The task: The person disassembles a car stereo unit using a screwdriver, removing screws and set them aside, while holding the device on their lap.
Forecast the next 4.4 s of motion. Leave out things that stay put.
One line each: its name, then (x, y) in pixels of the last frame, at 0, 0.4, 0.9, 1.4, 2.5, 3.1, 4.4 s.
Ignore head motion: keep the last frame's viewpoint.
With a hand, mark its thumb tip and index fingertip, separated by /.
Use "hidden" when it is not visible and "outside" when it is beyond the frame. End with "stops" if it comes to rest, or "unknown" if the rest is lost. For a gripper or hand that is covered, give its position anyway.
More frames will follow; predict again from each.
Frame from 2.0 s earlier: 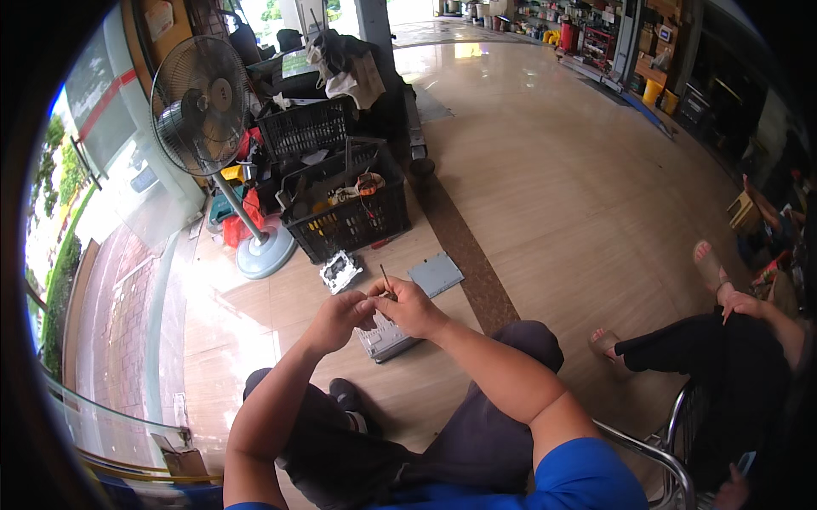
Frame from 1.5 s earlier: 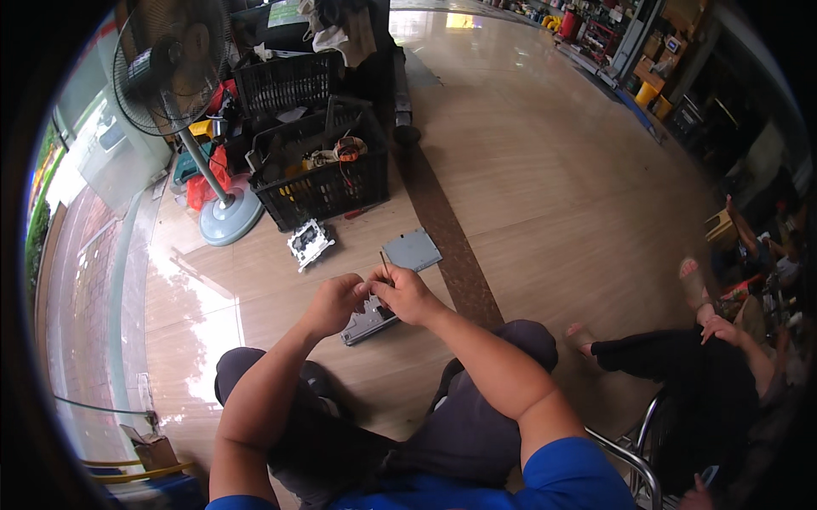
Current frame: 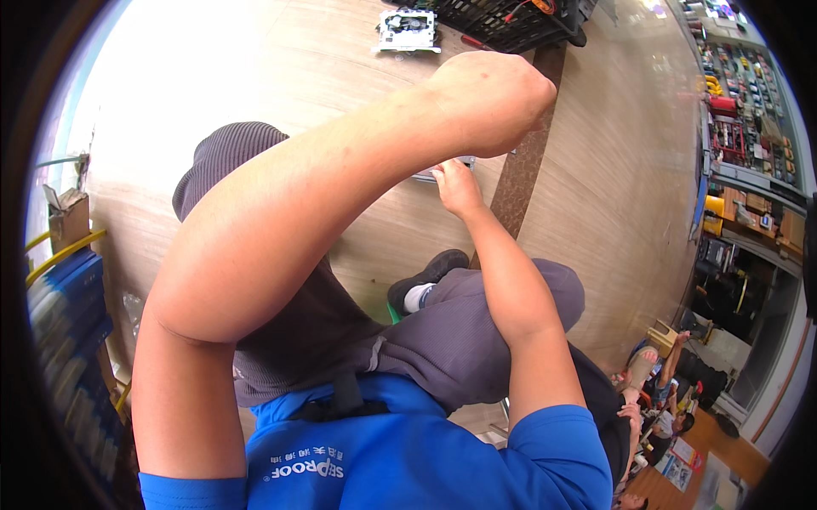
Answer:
left hand: (527, 125)/(510, 110) (529, 128)/(512, 112) (521, 124)/(512, 104) (490, 121)/(481, 99) (474, 151)/(470, 124) (474, 152)/(466, 128) (468, 152)/(474, 123)
right hand: (434, 171)/(438, 166) (431, 170)/(435, 163) (428, 170)/(436, 167) (456, 165)/(454, 153) (449, 178)/(447, 170) (447, 179)/(446, 177) (444, 175)/(441, 157)

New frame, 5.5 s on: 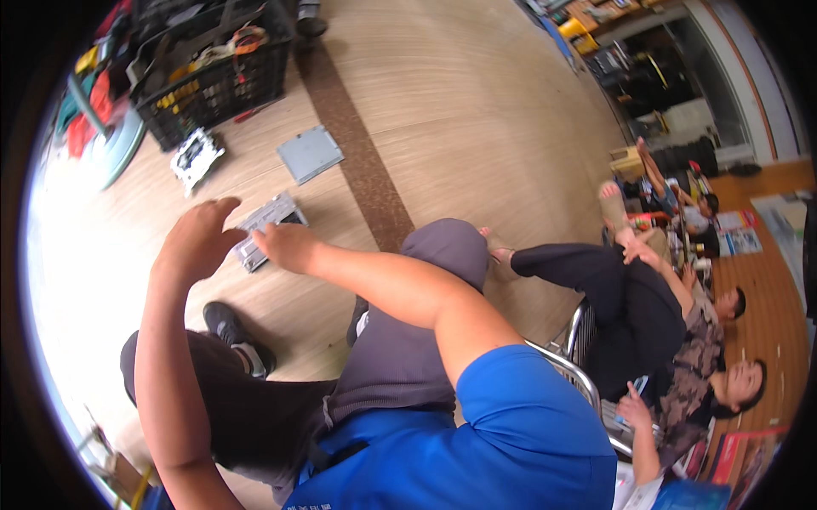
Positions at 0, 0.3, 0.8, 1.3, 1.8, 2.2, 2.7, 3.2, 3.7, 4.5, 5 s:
right hand: (270, 246)/(265, 235) (269, 248)/(265, 240) (278, 244)/(274, 238) stops

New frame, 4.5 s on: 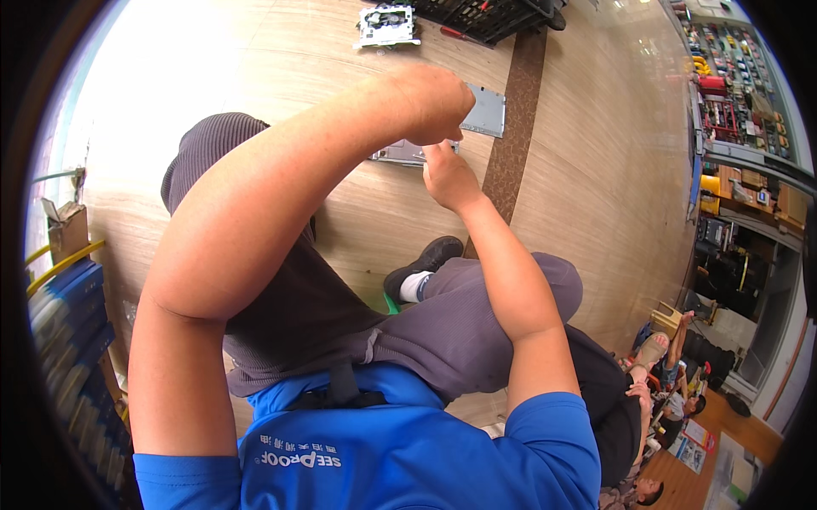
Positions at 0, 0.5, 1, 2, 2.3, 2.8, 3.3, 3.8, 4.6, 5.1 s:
thin metal screwdriver: (423, 158) (426, 158) (426, 159) (428, 157) (426, 156) (422, 156) (443, 163) (451, 162) (488, 146) (548, 122)
left hand: (447, 136)/(444, 114) (447, 136)/(444, 114) (448, 138)/(444, 116) (449, 138)/(445, 116) (447, 138)/(443, 117) (445, 133)/(447, 108) (442, 132)/(438, 110) (446, 129)/(452, 101) (444, 132)/(440, 108) (445, 159)/(452, 128)
right hand: (425, 161)/(426, 137) (429, 160)/(428, 138) (430, 160)/(429, 138) (431, 160)/(430, 139) (431, 157)/(427, 146) (428, 158)/(429, 156) (448, 176)/(445, 175) (448, 168)/(452, 164) (492, 152)/(488, 143) (540, 132)/(539, 134)

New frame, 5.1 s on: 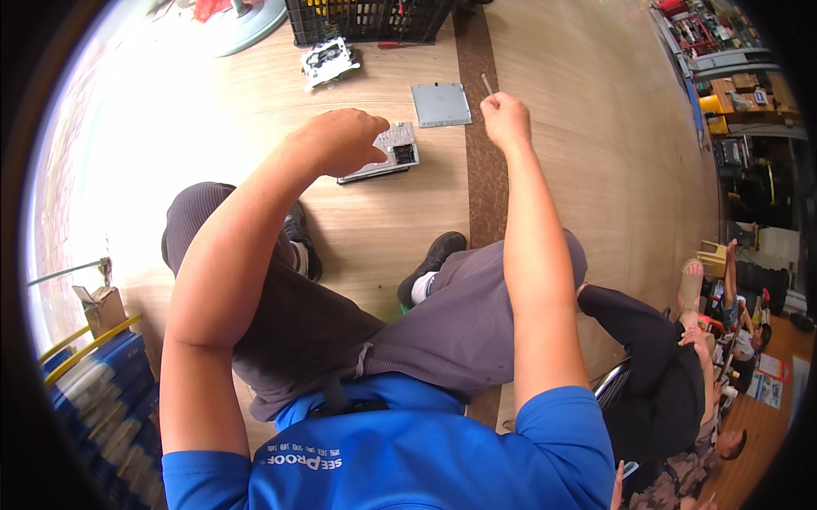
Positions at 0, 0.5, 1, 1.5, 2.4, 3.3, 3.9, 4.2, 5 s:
thin metal screwdriver: (489, 88) (476, 139) (453, 122) (446, 119) (444, 120) (448, 101) (433, 142) stops
left hand: (380, 156)/(381, 128) (377, 177)/(377, 155) (364, 192)/(375, 162) (361, 191)/(372, 160) (357, 187)/(368, 157) (375, 125)/(371, 112) (386, 135)/(379, 122) (378, 125)/(371, 113) (380, 128)/(374, 116)
right hand: (484, 100)/(486, 104) (468, 148)/(470, 150) (448, 130)/(451, 131) (442, 128)/(445, 129) (440, 127)/(443, 129) (443, 109)/(449, 111) (427, 148)/(432, 149) stops

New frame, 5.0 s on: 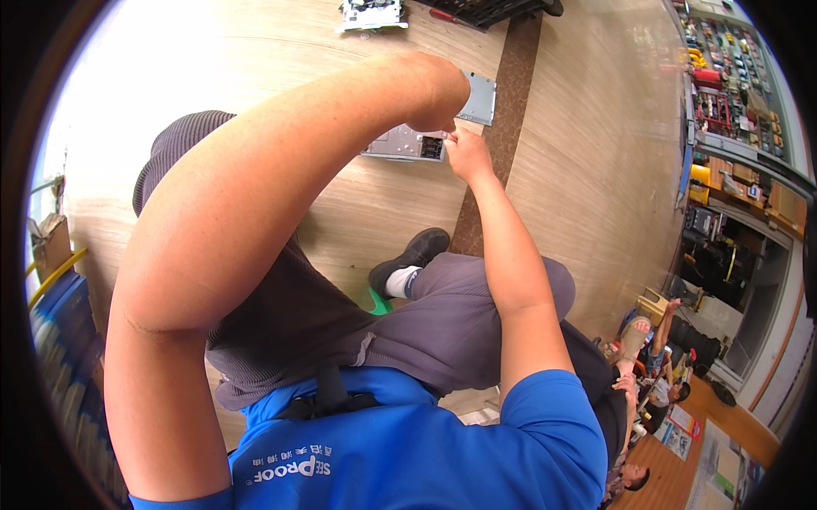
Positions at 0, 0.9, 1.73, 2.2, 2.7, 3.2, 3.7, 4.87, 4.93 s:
thin metal screwdriver: (452, 135) (459, 139) (455, 137) (457, 135) (458, 134) (461, 130) (504, 152) (462, 144) (461, 144)
right hand: (446, 140)/(450, 141) (445, 141)/(444, 146) (446, 138)/(447, 145) (444, 139)/(444, 148) (445, 139)/(445, 148) (451, 137)/(448, 143) (504, 162)/(508, 151) (469, 143)/(467, 138) (468, 143)/(467, 138)

